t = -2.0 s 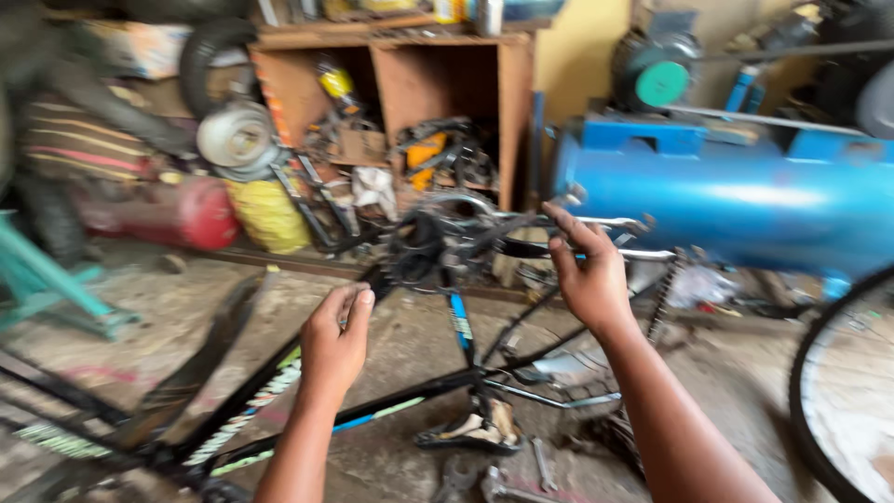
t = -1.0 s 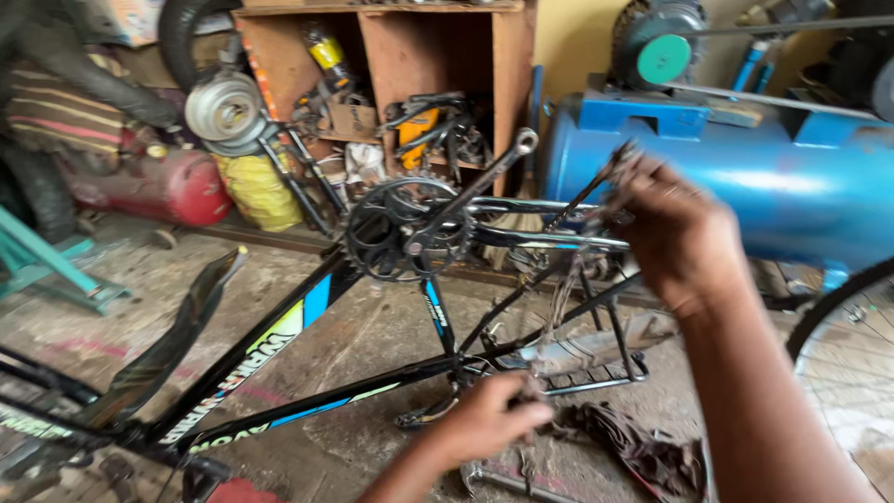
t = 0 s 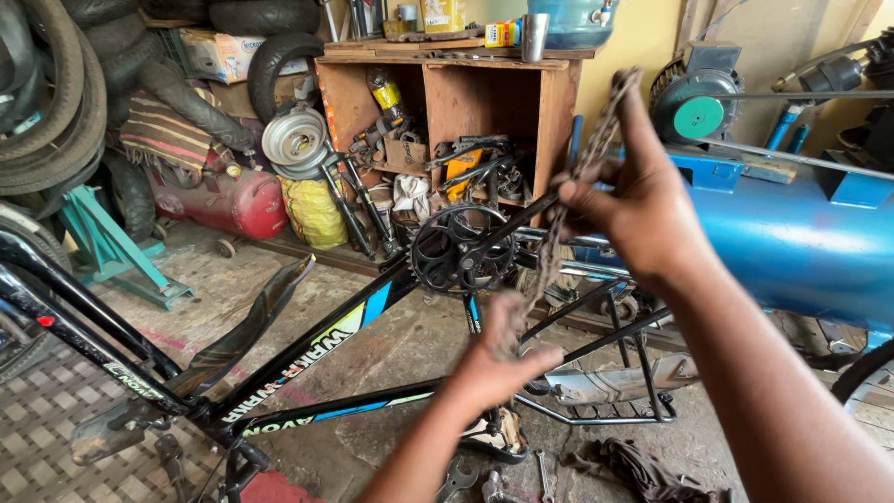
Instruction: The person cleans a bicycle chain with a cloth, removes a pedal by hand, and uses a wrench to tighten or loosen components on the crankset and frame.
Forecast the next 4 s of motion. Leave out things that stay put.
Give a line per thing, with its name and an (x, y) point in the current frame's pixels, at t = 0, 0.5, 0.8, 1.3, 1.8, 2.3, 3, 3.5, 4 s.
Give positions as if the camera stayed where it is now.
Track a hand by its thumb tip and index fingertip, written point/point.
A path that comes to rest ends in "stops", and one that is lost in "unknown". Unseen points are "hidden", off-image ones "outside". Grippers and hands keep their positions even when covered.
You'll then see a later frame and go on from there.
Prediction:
rusty bicycle chain: (562, 217) (583, 197) (615, 234) (560, 242) (512, 208) (554, 181) (544, 205) (544, 220) (511, 147)
left hand: (559, 350)/(526, 302) (558, 395)/(537, 369) (461, 336)/(458, 326) (416, 196)/(415, 187) (535, 97)/(536, 96) (570, 265)/(536, 239) (555, 134)/(557, 141) (532, 257)/(539, 245) (401, 195)/(396, 189)
right hand: (564, 199)/(628, 83) (621, 122)/(703, 15) (677, 130)/(719, 39) (647, 158)/(681, 83) (540, 217)/(549, 119) (588, 148)/(639, 64) (566, 188)/(594, 79) (587, 185)/(608, 91) (606, 170)/(616, 99)

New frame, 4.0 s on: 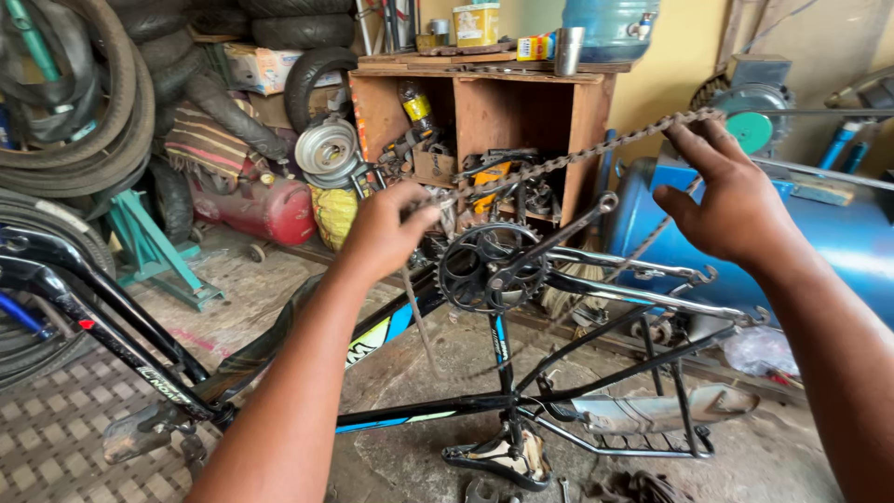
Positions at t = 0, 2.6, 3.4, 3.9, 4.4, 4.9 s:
grey bicycle pedal: hidden outside outside outside (106, 496) (188, 470)
grey bicycle pedal: hidden outside outside outside outside (100, 502)
left hand: (440, 213)/(435, 206) (100, 445)/(90, 468) outside outside outside outside/(78, 502)
right hand: (662, 195)/(677, 120) (446, 423)/(458, 404) outside outside/(117, 493) outside/(117, 479) (194, 459)/(197, 436)

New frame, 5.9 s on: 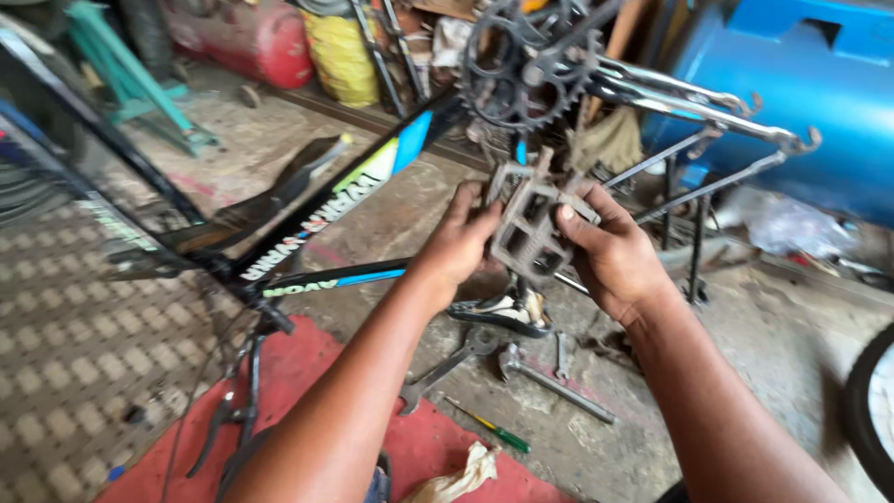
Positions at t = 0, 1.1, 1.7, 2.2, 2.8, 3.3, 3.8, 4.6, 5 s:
grey bicycle pedal: (538, 231) (604, 220) (557, 195) (528, 202) (566, 193) (555, 185) (541, 186) (556, 195) (527, 176)
grey bicycle pedal: (506, 196) (596, 200) (542, 166) (517, 157) (572, 143) (563, 137) (534, 146) (548, 173) (560, 173)
dark maroon rag: (615, 347) (659, 352) (697, 185) (541, 291) (573, 299) (572, 283) (631, 248) (549, 298) (665, 306)
left hand: (501, 200)/(496, 190) (600, 208)/(586, 189) (512, 167)/(518, 143) (520, 178)/(509, 151) (575, 211)/(552, 156) (568, 197)/(546, 147) (540, 191)/(526, 146) (508, 168)/(519, 162) (473, 156)/(498, 143)
right hand: (560, 208)/(555, 192) (645, 357)/(649, 337) (781, 118)/(791, 63) (586, 202)/(584, 164) (627, 166)/(623, 171) (615, 179)/(609, 183) (777, 102)/(759, 95) (616, 180)/(609, 177) (743, 146)/(765, 124)

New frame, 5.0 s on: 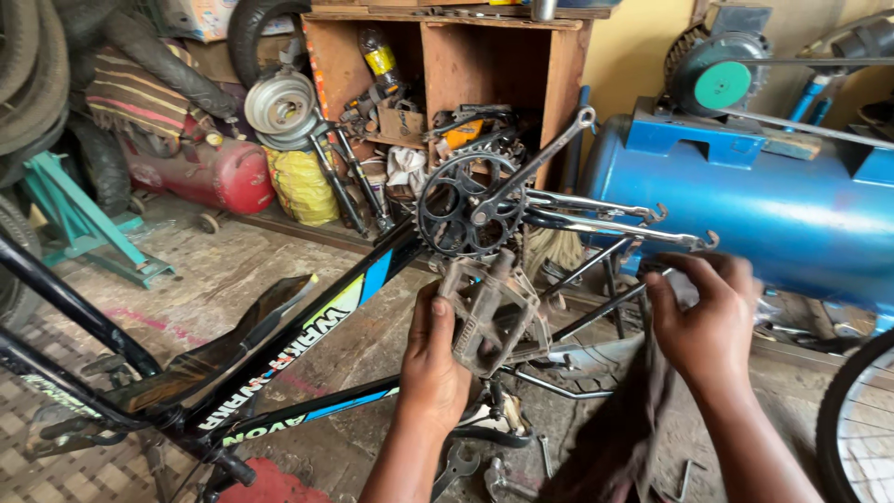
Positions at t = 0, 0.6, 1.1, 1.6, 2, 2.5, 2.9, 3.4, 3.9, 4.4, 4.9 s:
grey bicycle pedal: (487, 316) (466, 315) (483, 325) (420, 309) (387, 263) (366, 262) (342, 261) (368, 24) (394, 32) (406, 66) (422, 75)
grey bicycle pedal: (514, 319) (510, 309) (519, 309) (538, 416) (530, 414) (517, 412) (517, 412) hidden hidden hidden hidden
dark maroon rag: (626, 419) (602, 468) (602, 468) hidden hidden hidden hidden hidden hidden hidden hidden
left hand: (440, 302)/(460, 285) (413, 308)/(440, 273) (432, 309)/(447, 281) (382, 305)/(398, 299) (378, 265)/(375, 251) (340, 253)/(333, 253) (311, 239)/(310, 249) (356, 7)/(343, 1) (384, 23)/(355, 39) (399, 66)/(389, 69) (415, 77)/(408, 80)
right hand: (656, 276)/(669, 258) (521, 337)/(520, 299) (531, 338)/(529, 301) (532, 393)/(532, 382) (527, 418)/(524, 410) (507, 220)/(511, 162) (508, 278)/(525, 260) (484, 102)/(497, 87) (409, 37)/(427, 31) (419, 65)/(434, 56) (415, 91)/(429, 75)

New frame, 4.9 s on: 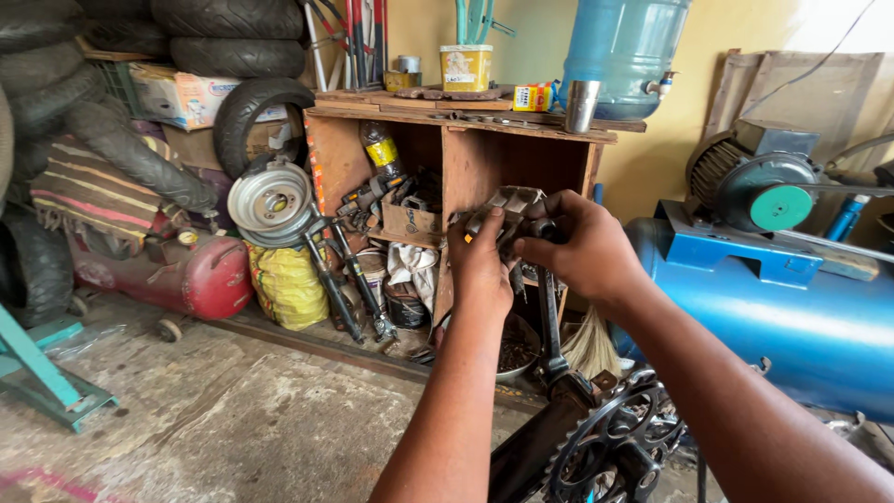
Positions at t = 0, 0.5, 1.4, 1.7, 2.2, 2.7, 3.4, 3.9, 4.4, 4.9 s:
grey bicycle pedal: (511, 217) (509, 226) (534, 229) (538, 227) stops
left hand: (494, 214)/(476, 210) (486, 205)/(492, 207) (525, 243)/(538, 215) (530, 242)/(544, 208) (529, 241)/(547, 211) (531, 241)/(549, 211) (529, 244)/(546, 211) (530, 241)/(548, 213) (529, 243)/(546, 209) (528, 245)/(540, 214)
right hand: (518, 250)/(532, 224) (551, 238)/(536, 194) (544, 234)/(545, 206) (548, 234)/(549, 205) (551, 232)/(557, 204) (553, 235)/(558, 207) (550, 233)/(552, 205) stops

